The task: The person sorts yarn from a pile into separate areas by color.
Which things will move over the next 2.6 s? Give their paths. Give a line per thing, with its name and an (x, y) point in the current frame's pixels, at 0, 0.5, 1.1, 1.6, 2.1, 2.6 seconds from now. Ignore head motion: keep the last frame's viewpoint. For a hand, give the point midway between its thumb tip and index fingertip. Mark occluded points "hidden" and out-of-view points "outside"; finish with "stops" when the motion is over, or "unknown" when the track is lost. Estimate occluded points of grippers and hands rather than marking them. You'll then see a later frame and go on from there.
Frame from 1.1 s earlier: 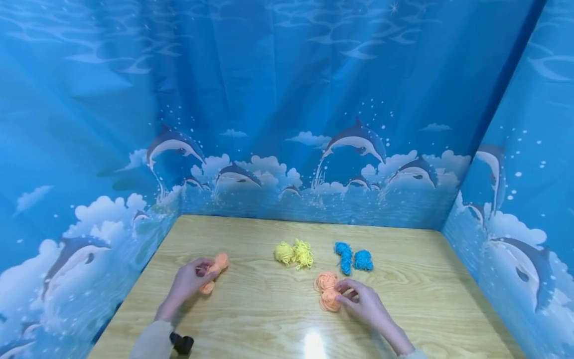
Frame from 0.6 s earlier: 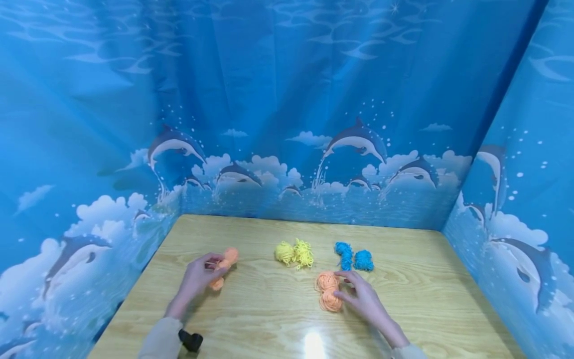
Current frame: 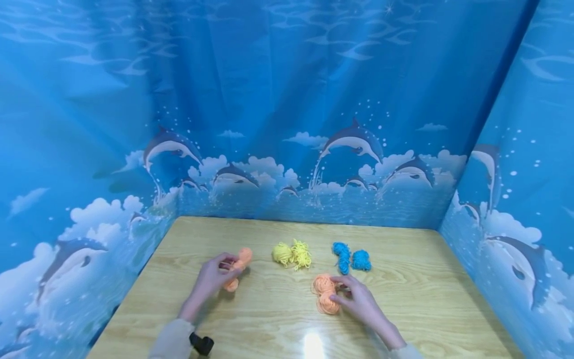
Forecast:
slender peach yarn skein: (238, 269) (257, 273) (279, 283) (290, 289) (298, 295) (301, 299)
left hand: (239, 265) (259, 270) (280, 281) (291, 286) (298, 291) (300, 294)

